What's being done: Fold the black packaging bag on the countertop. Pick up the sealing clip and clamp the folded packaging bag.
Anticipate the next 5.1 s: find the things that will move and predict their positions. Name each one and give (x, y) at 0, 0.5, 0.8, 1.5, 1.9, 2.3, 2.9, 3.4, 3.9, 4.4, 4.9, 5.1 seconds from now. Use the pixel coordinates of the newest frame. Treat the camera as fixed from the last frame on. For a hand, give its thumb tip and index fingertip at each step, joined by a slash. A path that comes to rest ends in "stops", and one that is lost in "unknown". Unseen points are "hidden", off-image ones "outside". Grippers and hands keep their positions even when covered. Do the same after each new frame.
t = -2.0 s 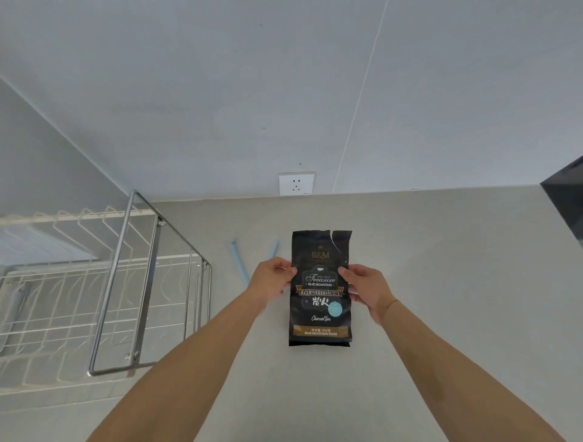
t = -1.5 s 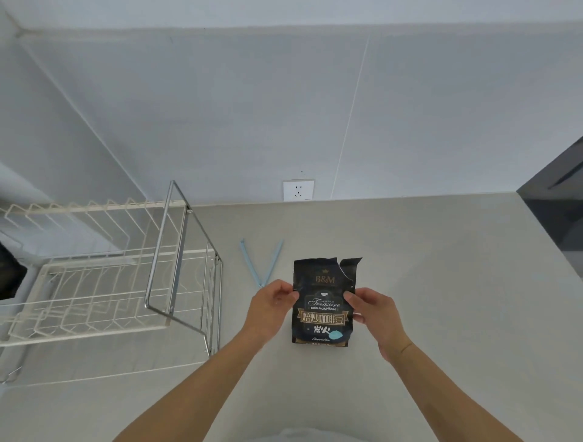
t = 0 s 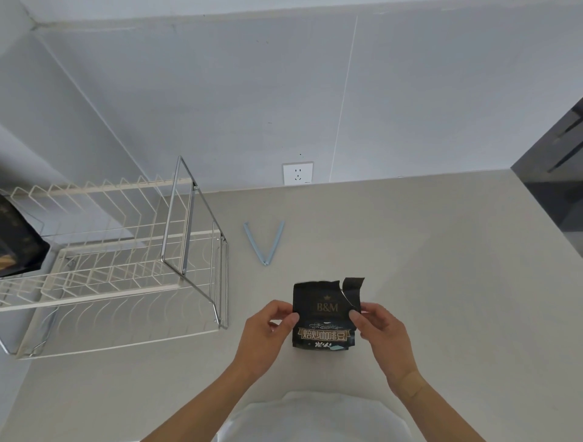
small black coffee bag: (324, 319) (323, 324) (321, 330) (324, 334) (322, 333) (322, 332) (322, 327) (322, 326) (322, 325) (322, 330) (321, 347) (321, 347)
light blue sealing clip: (265, 248) (265, 248) (265, 248) (265, 248) (265, 248) (265, 248) (265, 248) (265, 246) (270, 260) (299, 288) (322, 326) (323, 332)
left hand: (295, 313)/(293, 308) (299, 318)/(301, 309) (306, 319)/(306, 313) (319, 315)/(301, 317) (304, 320)/(301, 315) (300, 331)/(296, 327) (272, 280)/(268, 271) (271, 271)/(265, 259) (267, 273)/(265, 272) (274, 314)/(274, 308) (285, 338)/(285, 330) (287, 336)/(286, 322)
right hand: (353, 312)/(356, 301) (346, 323)/(342, 314) (335, 324)/(332, 318) (333, 322)/(350, 327) (338, 330)/(332, 321) (332, 334)/(336, 326) (331, 327)/(338, 321) (332, 326)/(337, 317) (332, 324)/(342, 321) (334, 325)/(337, 322) (333, 342)/(340, 340) (337, 343)/(336, 334)

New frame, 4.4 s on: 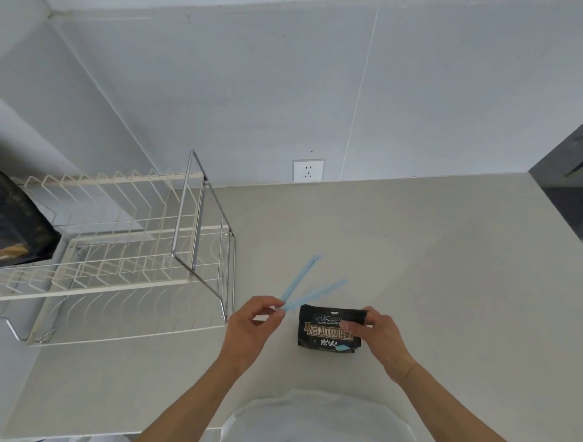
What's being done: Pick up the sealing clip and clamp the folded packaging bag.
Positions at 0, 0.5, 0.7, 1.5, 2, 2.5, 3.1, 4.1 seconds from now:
small black coffee bag: (329, 330) (327, 348) (327, 348) (328, 349) (333, 350) (336, 349) (349, 352) (348, 352)
light blue sealing clip: (307, 287) (329, 328) (330, 334) (336, 335) (344, 337) (351, 338) (364, 335) (364, 334)
left hand: (282, 313)/(282, 307) (292, 337)/(292, 329) (294, 335)/(293, 321) (312, 340)/(314, 317) (332, 341)/(333, 325) (330, 341)/(331, 327) (363, 336)/(359, 323) (360, 335)/(361, 322)
right hand: (341, 326)/(345, 323) (340, 343)/(347, 342) (344, 344)/(344, 335) (347, 342)/(340, 337) (340, 347)/(345, 324) (360, 342)/(361, 329) (360, 338)/(364, 324) (361, 336)/(366, 328)

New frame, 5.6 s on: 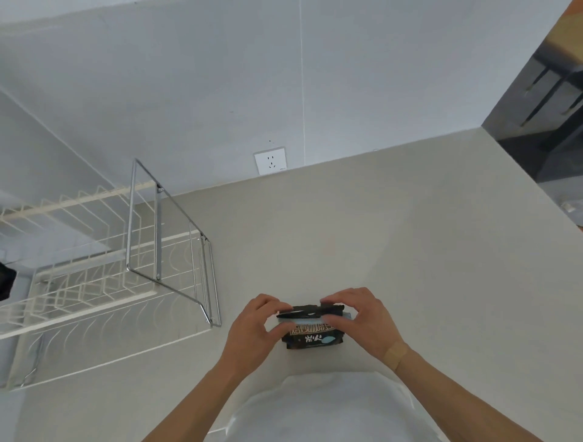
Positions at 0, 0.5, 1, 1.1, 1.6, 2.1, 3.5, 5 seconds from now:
small black coffee bag: (312, 329) (298, 334) (298, 336) (298, 336) (299, 338) (303, 338) (300, 341) (332, 340)
light blue sealing clip: (312, 321) (284, 322) (293, 324) (293, 325) (297, 327) (294, 328) (290, 332) (333, 332)
left hand: (291, 322)/(291, 309) (286, 322)/(287, 313) (286, 320)/(287, 312) (286, 320)/(287, 312) (282, 326)/(282, 320) (297, 327)/(295, 318) (284, 330)/(283, 324) (333, 319)/(340, 322)
right hand: (323, 316)/(321, 302) (288, 318)/(284, 313) (292, 315)/(289, 318) (293, 315)/(289, 318) (294, 317)/(287, 324) (294, 327)/(293, 324) (289, 334)/(291, 334) (342, 335)/(346, 329)

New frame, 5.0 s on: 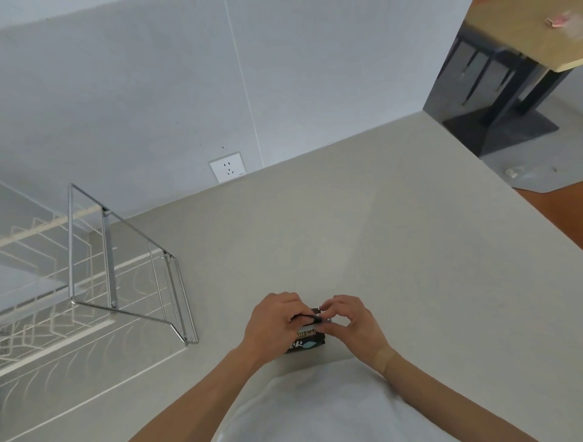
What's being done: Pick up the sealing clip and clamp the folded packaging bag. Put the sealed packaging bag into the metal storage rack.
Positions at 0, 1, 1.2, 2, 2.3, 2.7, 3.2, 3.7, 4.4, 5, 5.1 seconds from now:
small black coffee bag: (308, 334) (290, 334) (288, 334) (288, 333) (289, 332) (291, 330) (286, 321) (239, 249) outside outside outside
light blue sealing clip: (308, 326) (287, 330) (286, 330) (290, 328) (291, 327) (293, 327) (289, 313) (243, 237) outside outside outside
left hand: (306, 313)/(313, 316) (272, 328)/(271, 322) (270, 330)/(269, 323) (280, 335)/(278, 320) (281, 334)/(278, 319) (281, 362)/(268, 315) (276, 347)/(265, 307) (227, 296)/(206, 242) outside outside outside
right hand: (318, 328)/(320, 321) (304, 325)/(301, 316) (302, 326)/(299, 317) (301, 331)/(297, 317) (303, 330)/(297, 313) (309, 352)/(303, 309) (304, 339)/(301, 299) (268, 280)/(259, 228) (30, 234)/(36, 157) outside outside

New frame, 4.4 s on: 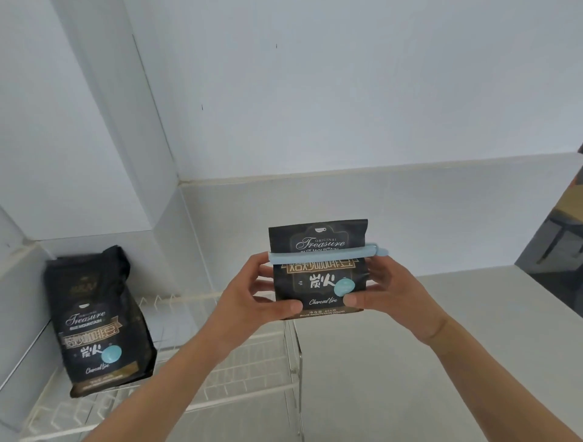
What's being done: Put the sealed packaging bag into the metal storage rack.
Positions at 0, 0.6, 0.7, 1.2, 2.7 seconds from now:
small black coffee bag: (320, 269) (189, 311) (189, 328) (191, 348) (193, 320)
light blue sealing clip: (325, 255) (194, 299) (193, 316) (197, 337) (198, 311)
left hand: (295, 312)/(281, 263) (165, 352)/(159, 301) (164, 365)/(158, 313) (166, 374)/(163, 333) (178, 295)/(183, 292)
right hand: (340, 303)/(337, 258) (212, 342)/(215, 296) (211, 354)/(215, 310) (210, 364)/(215, 325) (209, 331)/(221, 298)

